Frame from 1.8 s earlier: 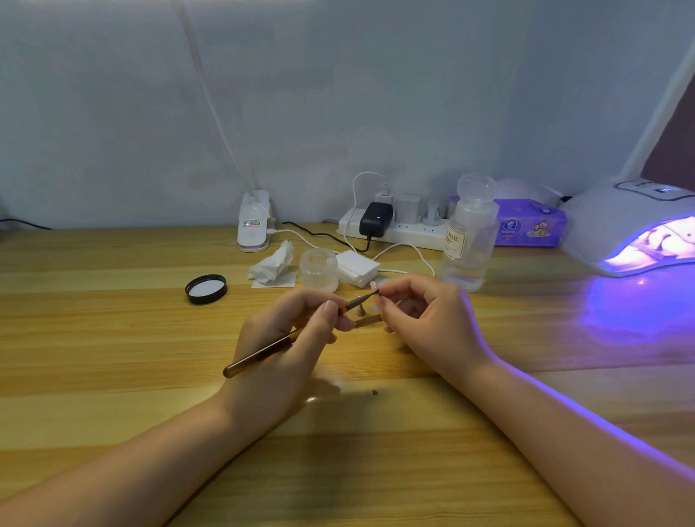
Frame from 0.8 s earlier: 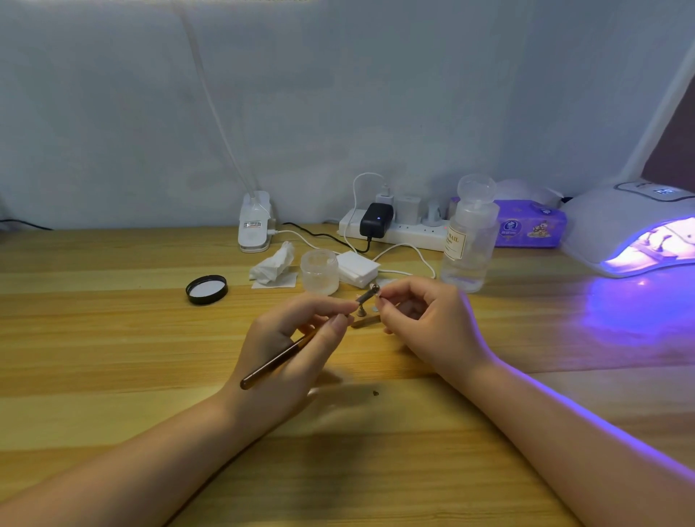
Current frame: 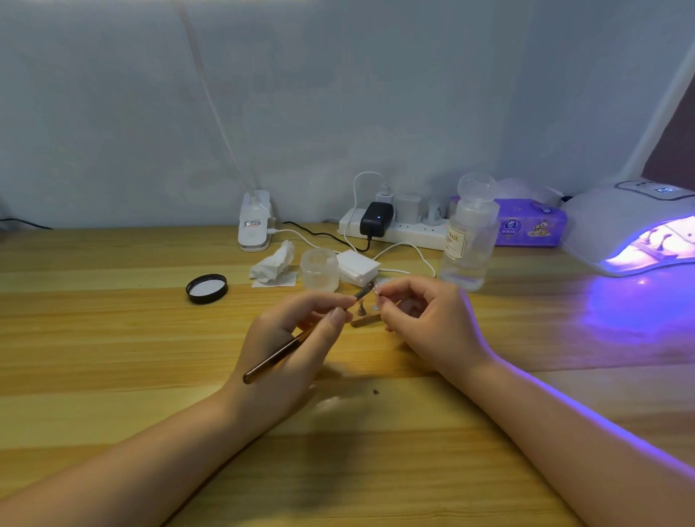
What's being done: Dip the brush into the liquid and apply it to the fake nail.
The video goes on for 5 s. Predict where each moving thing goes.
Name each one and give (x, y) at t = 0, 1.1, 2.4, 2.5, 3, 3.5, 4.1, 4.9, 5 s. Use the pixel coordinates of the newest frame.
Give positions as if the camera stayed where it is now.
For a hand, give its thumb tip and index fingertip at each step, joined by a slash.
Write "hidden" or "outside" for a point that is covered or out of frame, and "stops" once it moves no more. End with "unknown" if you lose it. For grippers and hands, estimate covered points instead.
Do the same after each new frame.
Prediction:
brown nail brush: (306, 335) (296, 325) (299, 325) (300, 325) (297, 326) (294, 319) (273, 215) (300, 230) (301, 230)
left hand: (341, 311)/(358, 296) (325, 297)/(345, 289) (330, 300)/(342, 288) (331, 300)/(343, 287) (327, 299)/(343, 288) (327, 294)/(338, 281) (298, 224)/(303, 225) (319, 233)/(311, 239) (321, 233)/(312, 238)
right hand: (377, 299)/(374, 293) (377, 300)/(374, 293) (373, 299)/(370, 299) (373, 299)/(372, 300) (389, 292)/(398, 304) (385, 294)/(389, 301) (397, 300)/(397, 309) (388, 298)/(390, 304) (389, 298)/(391, 304)

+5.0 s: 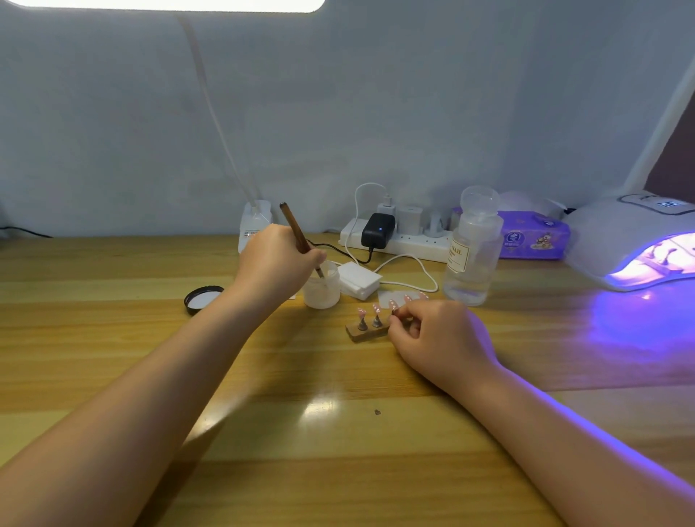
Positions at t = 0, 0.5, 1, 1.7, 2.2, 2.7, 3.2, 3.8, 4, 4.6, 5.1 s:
brown nail brush: (302, 241) (296, 227) (294, 229) (296, 223) (299, 239) (299, 239) (300, 233) (290, 227) (287, 205) (292, 193) (296, 321)
left hand: (322, 245)/(313, 250) (318, 220)/(305, 235) (315, 219)/(302, 236) (303, 223)/(302, 240) (311, 242)/(307, 258) (321, 239)/(313, 248) (305, 236)/(311, 251) (296, 224)/(298, 244) (302, 205)/(303, 216) (328, 188)/(330, 197) (344, 300)/(346, 295)
right hand: (391, 313)/(392, 318) (391, 312)/(390, 317) (392, 312)/(395, 322) (392, 313)/(394, 319) (391, 313)/(393, 318) (393, 314)/(394, 319) (392, 313)/(393, 319) (393, 312)/(395, 322) (389, 308)/(394, 321) (394, 304)/(395, 314) (381, 308)/(374, 304)

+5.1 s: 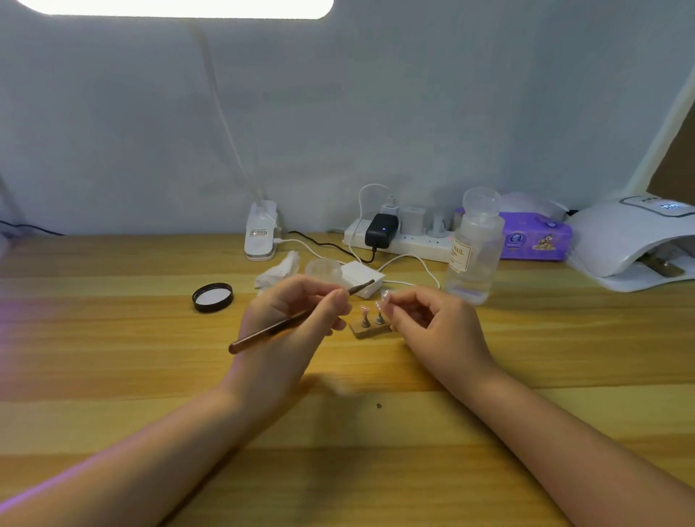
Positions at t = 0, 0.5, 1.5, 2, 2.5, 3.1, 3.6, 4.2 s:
brown nail brush: (302, 316) (326, 339) (315, 347) (315, 333) (323, 337) (326, 341) (322, 336) (310, 327)
pink fake nail on metal peg: (387, 300) (386, 299) (387, 297) (397, 289) (388, 297) (387, 298) (387, 299) (398, 277)
left hand: (348, 296)/(350, 292) (360, 317)/(370, 300) (349, 318)/(367, 315) (344, 306)/(357, 297) (358, 315)/(369, 297) (362, 319)/(375, 302) (356, 312)/(368, 299) (336, 297)/(355, 289)
right hand: (384, 306)/(378, 301) (387, 301)/(384, 295) (389, 303)/(381, 297) (393, 292)/(391, 290) (391, 303)/(386, 297) (392, 301)/(386, 294) (391, 303)/(385, 297) (398, 283)/(392, 281)

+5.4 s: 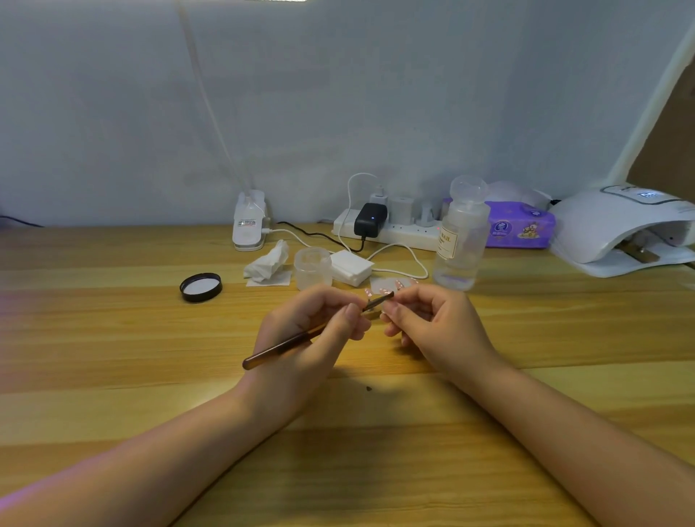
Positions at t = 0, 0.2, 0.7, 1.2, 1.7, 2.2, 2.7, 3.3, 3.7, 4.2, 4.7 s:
left hand: (356, 311)/(371, 303) (352, 308)/(365, 303) (357, 309)/(367, 296) (352, 304)/(360, 301) (358, 309)/(367, 290) (350, 308)/(362, 299) (360, 318)/(366, 305) (353, 308)/(361, 299) (348, 305)/(357, 309) (353, 308)/(364, 301) (348, 304)/(360, 302)

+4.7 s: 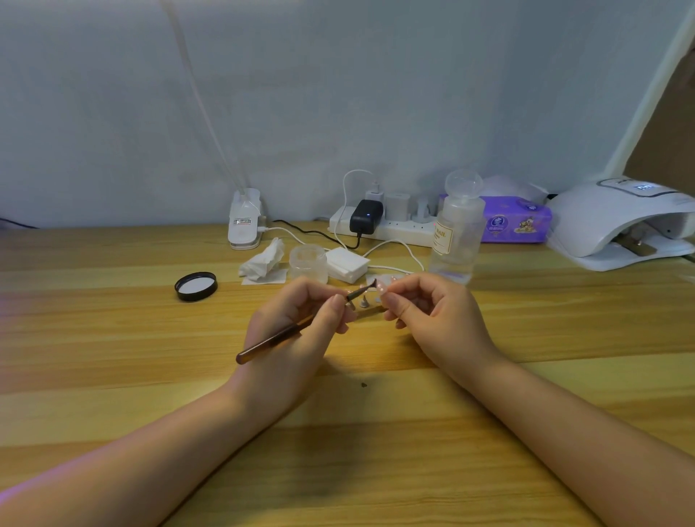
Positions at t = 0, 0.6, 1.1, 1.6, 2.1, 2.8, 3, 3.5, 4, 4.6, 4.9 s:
brown nail brush: (306, 322) (308, 331) (310, 330) (309, 330) (309, 323) (304, 320) (295, 312) (298, 313) (300, 317) stops
pink fake nail on metal peg: (381, 289) (380, 293) (383, 289) (385, 289) (385, 287) (389, 282) (395, 279) (390, 257) (376, 287) (378, 292) (376, 294)
left hand: (341, 300)/(353, 298) (346, 313)/(359, 305) (348, 310)/(359, 303) (346, 309)/(357, 302) (346, 300)/(356, 285) (341, 296)/(352, 282) (325, 285)/(331, 273) (329, 288)/(335, 272) (331, 292)/(337, 274) (335, 294)/(341, 279) (336, 292)/(342, 278)
right hand: (381, 296)/(380, 292) (382, 298)/(380, 295) (386, 294)/(384, 292) (386, 295)/(383, 292) (385, 295)/(383, 291) (387, 292)/(386, 288) (393, 286)/(392, 283) (390, 263)/(386, 264) (371, 290)/(377, 305) (372, 291)/(379, 301) (393, 293)/(391, 291)

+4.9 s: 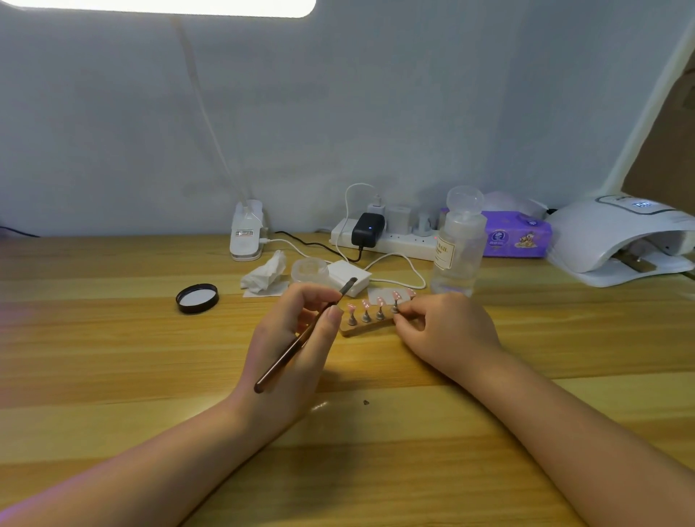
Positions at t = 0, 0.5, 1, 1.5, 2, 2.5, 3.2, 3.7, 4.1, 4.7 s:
brown nail brush: (305, 335) (321, 344) (319, 342) (259, 255) (291, 228) (290, 233) (279, 228) (293, 255) (330, 324) (334, 334)
left hand: (340, 308)/(346, 294) (361, 330)/(368, 320) (351, 320)/(365, 318) (294, 251)/(301, 253) (309, 230)/(303, 243) (311, 240)/(301, 247) (301, 222)/(294, 239) (336, 243)/(337, 245) (362, 307)/(366, 301) (365, 313)/(370, 313)
right hand: (395, 307)/(393, 305) (393, 306)/(394, 313) (391, 300)/(395, 311) (396, 305)/(397, 306) (393, 304)/(391, 306) (391, 306)/(387, 305) (391, 306)/(387, 306) (394, 296)/(391, 293) stops

